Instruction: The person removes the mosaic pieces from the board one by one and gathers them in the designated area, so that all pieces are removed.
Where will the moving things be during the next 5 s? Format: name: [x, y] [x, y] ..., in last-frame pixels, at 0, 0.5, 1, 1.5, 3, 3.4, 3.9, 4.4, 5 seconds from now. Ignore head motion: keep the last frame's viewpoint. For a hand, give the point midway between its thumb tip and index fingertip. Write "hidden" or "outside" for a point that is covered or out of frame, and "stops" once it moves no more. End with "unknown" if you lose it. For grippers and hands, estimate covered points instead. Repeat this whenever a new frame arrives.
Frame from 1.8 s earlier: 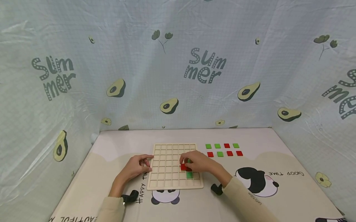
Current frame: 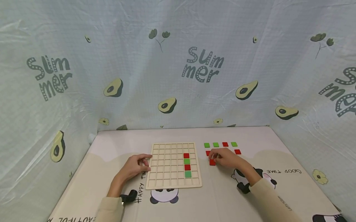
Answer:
right hand: [210, 159] [209, 161] [208, 161] [209, 163] [209, 163] [207, 159] [198, 155] [188, 153] [184, 155]

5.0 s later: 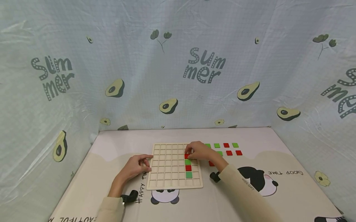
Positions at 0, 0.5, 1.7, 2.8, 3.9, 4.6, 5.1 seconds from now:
red square tile: [187, 156] [188, 156] [188, 156] [199, 154] [222, 161] stops
right hand: [185, 156] [185, 156] [184, 154] [196, 152] [220, 158] [220, 160] [220, 162]

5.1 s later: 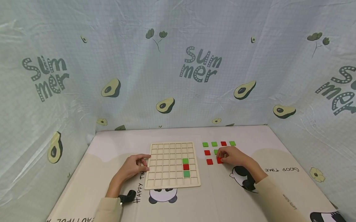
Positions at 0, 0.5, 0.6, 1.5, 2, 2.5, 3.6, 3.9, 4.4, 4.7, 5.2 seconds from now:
right hand: [217, 159] [217, 159] [217, 159] [216, 161] [216, 162] [216, 161] [195, 155] [187, 157] [183, 160] stops

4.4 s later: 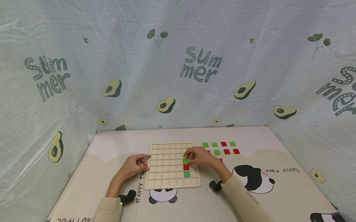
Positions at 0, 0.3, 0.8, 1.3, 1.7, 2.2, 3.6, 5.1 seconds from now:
light green square tile: [186, 161] [186, 161] [186, 161] [186, 161] [187, 160] [200, 159] [231, 159] [230, 159]
right hand: [183, 160] [183, 160] [183, 161] [183, 159] [184, 158] [197, 156] [229, 157] [227, 160]

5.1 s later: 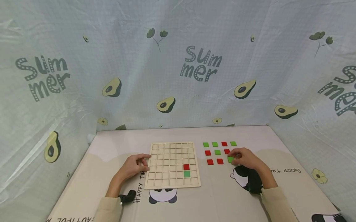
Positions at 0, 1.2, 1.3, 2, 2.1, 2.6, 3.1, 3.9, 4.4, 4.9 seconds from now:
right hand: [227, 160] [227, 161] [227, 161] [227, 161] [227, 161] [227, 161] [226, 158] [216, 153] [201, 155] [187, 161]

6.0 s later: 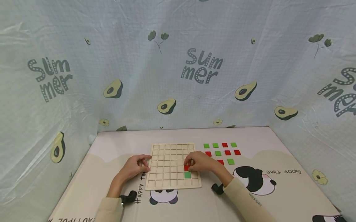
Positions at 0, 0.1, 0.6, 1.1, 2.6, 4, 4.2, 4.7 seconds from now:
red square tile: [187, 168] [187, 168] [187, 167] [187, 168] [235, 156] [242, 160] stops
right hand: [184, 168] [184, 168] [184, 168] [185, 166] [232, 153] [239, 159] stops

